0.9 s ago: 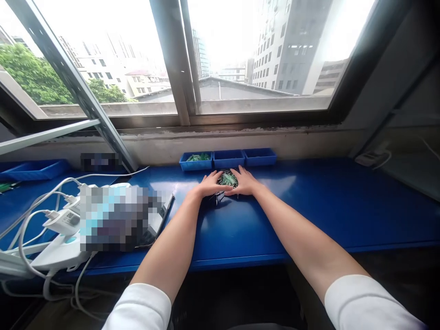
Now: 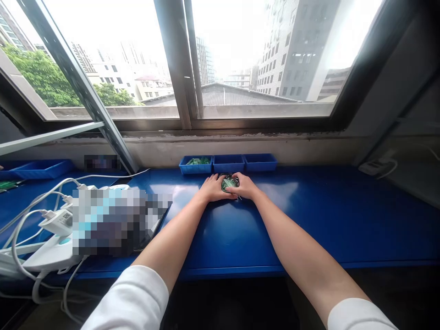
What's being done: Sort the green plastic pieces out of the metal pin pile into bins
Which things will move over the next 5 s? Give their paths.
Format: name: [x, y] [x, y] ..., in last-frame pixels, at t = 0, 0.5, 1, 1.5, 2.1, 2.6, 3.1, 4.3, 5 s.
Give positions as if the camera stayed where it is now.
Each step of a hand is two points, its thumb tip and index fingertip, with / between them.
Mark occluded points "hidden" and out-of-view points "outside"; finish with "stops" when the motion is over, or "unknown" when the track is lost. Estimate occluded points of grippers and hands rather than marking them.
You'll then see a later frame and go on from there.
green plastic piece: [228, 182] [226, 183] [227, 181] [226, 180] [227, 176] [227, 173] [200, 162] hidden hidden
left hand: [234, 197]/[226, 176] [233, 194]/[226, 173] [225, 187]/[228, 175] [219, 183]/[224, 172] [223, 175]/[225, 172] [221, 169]/[225, 168] [206, 166]/[198, 155] [213, 178]/[218, 177] [221, 181]/[219, 188]
right hand: [227, 188]/[231, 178] [230, 178]/[227, 179] [229, 186]/[228, 180] [233, 177]/[229, 176] [231, 176]/[233, 175] [235, 170]/[239, 162] [234, 176]/[235, 166] [230, 181]/[229, 179] [225, 191]/[226, 182]

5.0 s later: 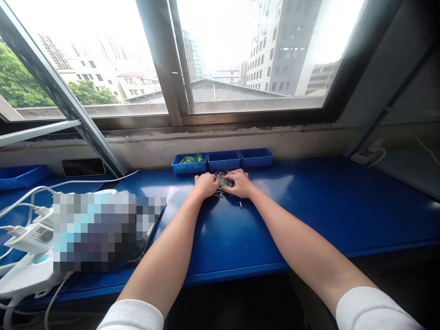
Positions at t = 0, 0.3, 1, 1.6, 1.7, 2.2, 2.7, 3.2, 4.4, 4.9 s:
green plastic piece: [223, 182] [224, 180] [224, 168] [224, 170] [222, 166] [190, 162] [187, 156] [187, 159] hidden hidden
left hand: [218, 179]/[216, 186] [218, 177]/[217, 184] [219, 166]/[219, 171] [223, 173]/[223, 171] [221, 170]/[220, 169] [193, 163]/[194, 163] [203, 166]/[192, 154] [205, 171]/[193, 159] [220, 174]/[222, 177] [223, 174]/[224, 175]
right hand: [222, 188]/[223, 179] [222, 188]/[223, 176] [226, 175]/[227, 168] [229, 172]/[229, 171] [228, 172]/[229, 169] [230, 175]/[229, 172] [230, 176]/[227, 173] [230, 177]/[228, 173] [219, 181]/[223, 171] [223, 180]/[227, 176]

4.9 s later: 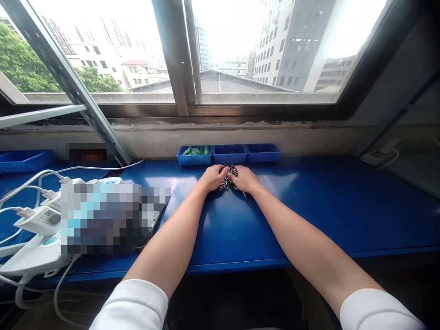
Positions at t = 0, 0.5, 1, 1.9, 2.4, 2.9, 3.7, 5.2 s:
left hand: [228, 168]/[228, 169] [226, 166]/[224, 168] [228, 170]/[226, 171] [223, 169]/[225, 168] [225, 168]/[227, 167] [222, 167]/[224, 168] [220, 167]/[220, 164] [225, 172]/[226, 170]
right hand: [228, 174]/[232, 170] [230, 166]/[234, 162] [229, 172]/[227, 171] [229, 172]/[227, 175] [232, 164]/[228, 166] [228, 167]/[226, 162] [243, 162]/[251, 148] [231, 170]/[230, 172]

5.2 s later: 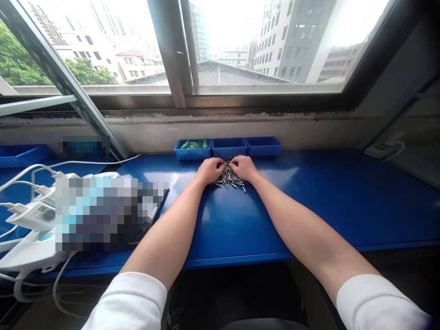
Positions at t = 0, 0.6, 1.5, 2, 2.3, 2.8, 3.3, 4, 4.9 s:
small metal pin: hidden [229, 158] [240, 147] hidden hidden hidden hidden hidden hidden
left hand: [225, 166]/[225, 164] [223, 162]/[224, 164] [222, 160]/[220, 157] [225, 165]/[221, 163] [225, 164]/[222, 163] [226, 165]/[225, 165] [226, 165]/[225, 164] [226, 161]/[228, 161] [223, 163]/[218, 161]
right hand: [231, 164]/[230, 166] [231, 157]/[230, 160] [242, 153]/[241, 145] [245, 156]/[252, 143] [233, 163]/[234, 159] [231, 166]/[233, 167] [235, 162]/[234, 165] [230, 161]/[229, 162] [231, 157]/[237, 147]

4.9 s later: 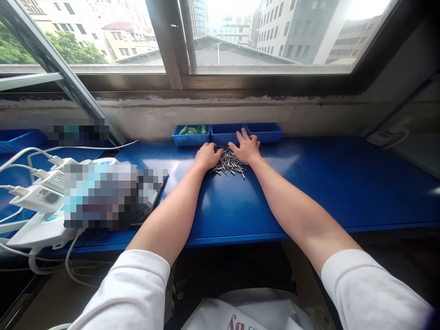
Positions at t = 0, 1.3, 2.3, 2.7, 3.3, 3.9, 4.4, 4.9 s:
small metal pin: hidden hidden [226, 147] [230, 137] hidden hidden hidden hidden
left hand: [222, 150]/[217, 147] [226, 153]/[224, 151] [225, 149]/[226, 150] [223, 147]/[221, 143] [223, 150]/[220, 147] [229, 152]/[226, 150] [230, 153]/[227, 149] [228, 149]/[228, 146]
right hand: [230, 144]/[236, 133] [231, 151]/[231, 154] [228, 147]/[229, 147] [233, 145]/[231, 137] [233, 145]/[235, 136] [230, 152]/[230, 154] [231, 149]/[232, 152] [232, 141]/[233, 150]

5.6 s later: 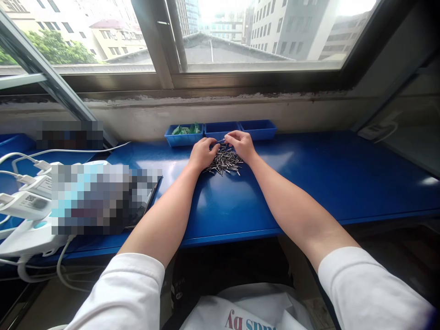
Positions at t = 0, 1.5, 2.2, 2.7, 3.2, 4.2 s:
right hand: [226, 136]/[225, 138] [224, 151]/[226, 153] [223, 139]/[226, 149] [221, 140]/[222, 145] [238, 136]/[242, 127] [226, 151]/[225, 152]

